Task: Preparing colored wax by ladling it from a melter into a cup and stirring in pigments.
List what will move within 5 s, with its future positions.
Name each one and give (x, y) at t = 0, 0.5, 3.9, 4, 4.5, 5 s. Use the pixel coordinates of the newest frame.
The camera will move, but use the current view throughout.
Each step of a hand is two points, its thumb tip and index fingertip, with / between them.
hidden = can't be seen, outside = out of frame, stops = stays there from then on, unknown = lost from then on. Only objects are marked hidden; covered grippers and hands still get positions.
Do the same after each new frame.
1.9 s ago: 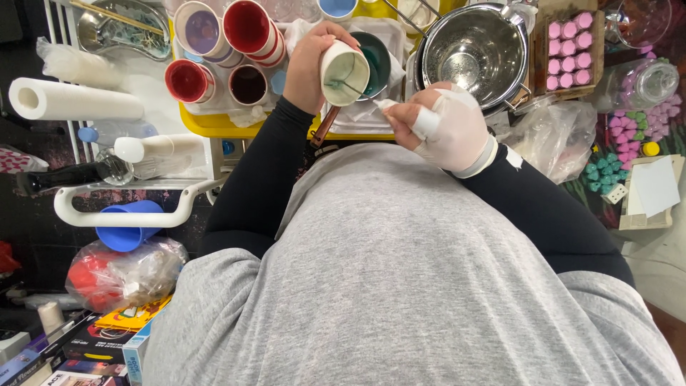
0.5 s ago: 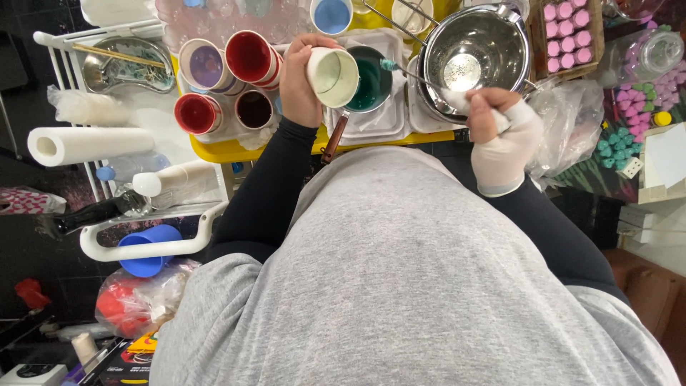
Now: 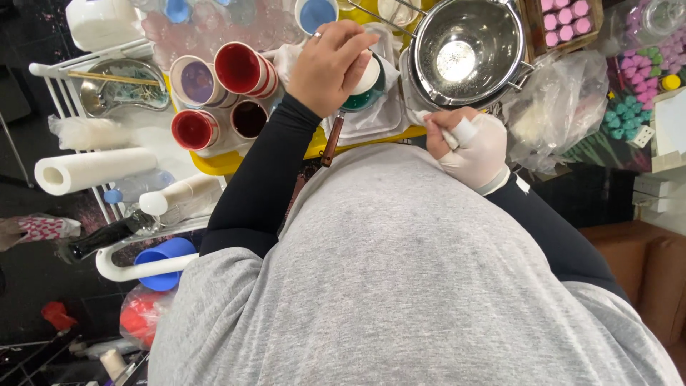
white paper cup: (364, 73) (348, 69) hidden outside stops
metal spatula with white handle: (420, 115) (419, 102) (416, 91) (416, 89) (415, 88) (422, 87)
paper cup of blue wax: (316, 14) (316, 14) (316, 14) (316, 14) (332, 11) outside
left hand: (366, 55)/(371, 40) (317, 38)/(346, 38) unknown
right hand: (430, 119)/(435, 121) (427, 117)/(428, 107) (426, 120)/(424, 102) (427, 117)/(424, 101) (426, 112)/(423, 100) (431, 111)/(429, 98)

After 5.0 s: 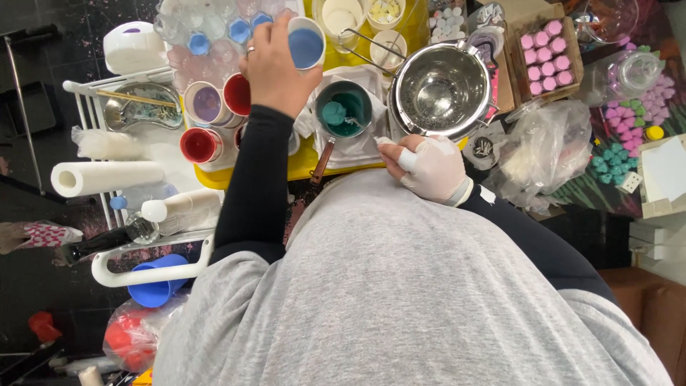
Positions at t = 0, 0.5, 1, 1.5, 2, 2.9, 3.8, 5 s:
metal spatula with white handle: (375, 137) (373, 138) (374, 138) (376, 146) (373, 141) (386, 136) (376, 154) (359, 162)
paper cup of blue wax: (302, 46) (452, 71) (433, 87) (436, 87) (440, 92) (445, 81) stops
small wooden-handled saucepan of teal wax: (343, 109) (343, 109) (343, 109) (343, 109) (343, 109) (343, 109) (334, 102) (332, 98)
left hand: (320, 74)/(292, 19) (421, 83)/(474, 46) (407, 92)/(445, 67) (403, 107)/(448, 69) (413, 103)/(457, 63) (346, 155)/(325, 142) (324, 143)/(316, 147) (317, 142)/(314, 153)
right hand: (384, 158)/(381, 147) (384, 160)/(375, 144) (386, 164)/(376, 146) (383, 165)/(376, 151) (383, 166)/(377, 152) (398, 165)/(390, 150) (385, 180)/(380, 168) (369, 186)/(359, 175)

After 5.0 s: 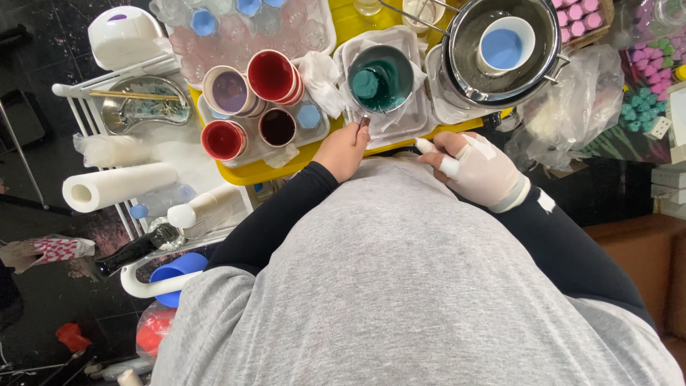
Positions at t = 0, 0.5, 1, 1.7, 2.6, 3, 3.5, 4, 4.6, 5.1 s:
metal spatula with white handle: (422, 145) (433, 121) (454, 117) (461, 106) (458, 116) (459, 114) (475, 87) (469, 73) (443, 77) (432, 81)
small wooden-handled saucepan of teal wax: (381, 79) (382, 81) (383, 81) (385, 80) (385, 80) (389, 82) (388, 89) (287, 11) outside outside
white foam tray lined with tissue: (386, 101) (386, 101) (386, 101) (386, 101) (386, 101) (398, 101) (397, 113) (302, 49) (250, 0) (253, 18)
left hand: (366, 128)/(361, 139) (367, 132)/(361, 142) (368, 131)/(362, 142) (354, 129)/(358, 143) (367, 122)/(361, 124) (354, 112)/(367, 128) (344, 129)/(344, 133) (224, 60)/(239, 63) outside/(185, 2) (184, 14)/(188, 11)
right hand: (433, 169)/(424, 158) (444, 144)/(445, 128) (472, 124)/(469, 119) (501, 115)/(486, 114) (504, 124)/(489, 121) (503, 122)/(489, 120) (527, 97)/(512, 94) (520, 85)/(503, 82) (488, 89)/(476, 85) (475, 92)/(463, 89)

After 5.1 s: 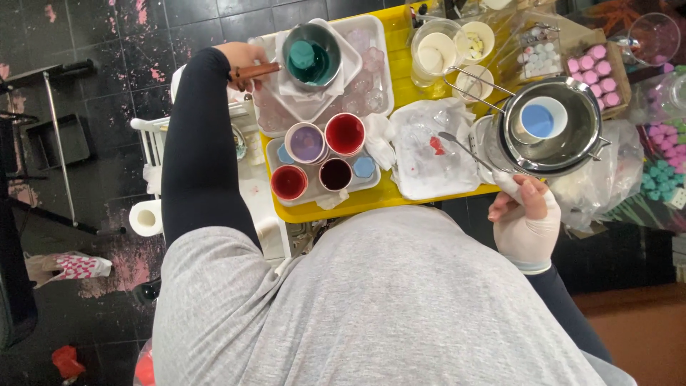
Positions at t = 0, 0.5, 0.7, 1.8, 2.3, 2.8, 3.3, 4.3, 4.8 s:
metal spatula with white handle: (490, 168) (506, 168) (574, 168) (510, 67) (512, 70) (513, 72) (520, 75) hidden hidden
small wooden-handled saucepan of teal wax: (311, 56) (327, 85) stops
white foam tray lined with tissue: (311, 77) (322, 94) stops
left hand: (265, 77)/(268, 74) (258, 69)/(255, 67) (244, 70)/(239, 68) (395, 230)/(394, 227) (405, 225)/(404, 223) (409, 222)/(407, 220) (418, 218)/(415, 216) (423, 199)/(421, 196) (414, 202)/(412, 199)
right hand: (531, 185)/(519, 180) (556, 185)/(544, 180) (615, 175)/(615, 178) (513, 55)/(527, 48) (520, 56)/(543, 34) (522, 52)/(545, 47) (529, 50)/(548, 51) (494, 79)/(496, 64) (491, 68)/(496, 62)

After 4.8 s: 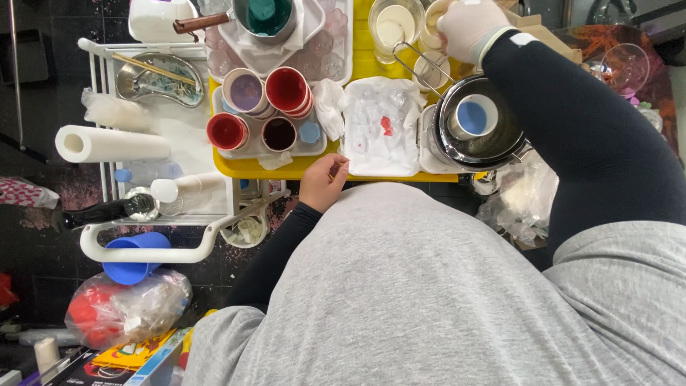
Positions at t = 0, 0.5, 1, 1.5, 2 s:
paper cup of yellow wax chips: (436, 20) (451, 47) (369, 180) stops
left hand: (347, 165)/(346, 162) (348, 160)/(344, 153) (385, 192)/(359, 146) (384, 195)/(365, 153) (383, 195)/(364, 153)
right hand: (446, 41)/(452, 36) (472, 64)/(476, 59) (397, 194)/(387, 185) (369, 190)/(369, 182) (366, 193)/(369, 182)

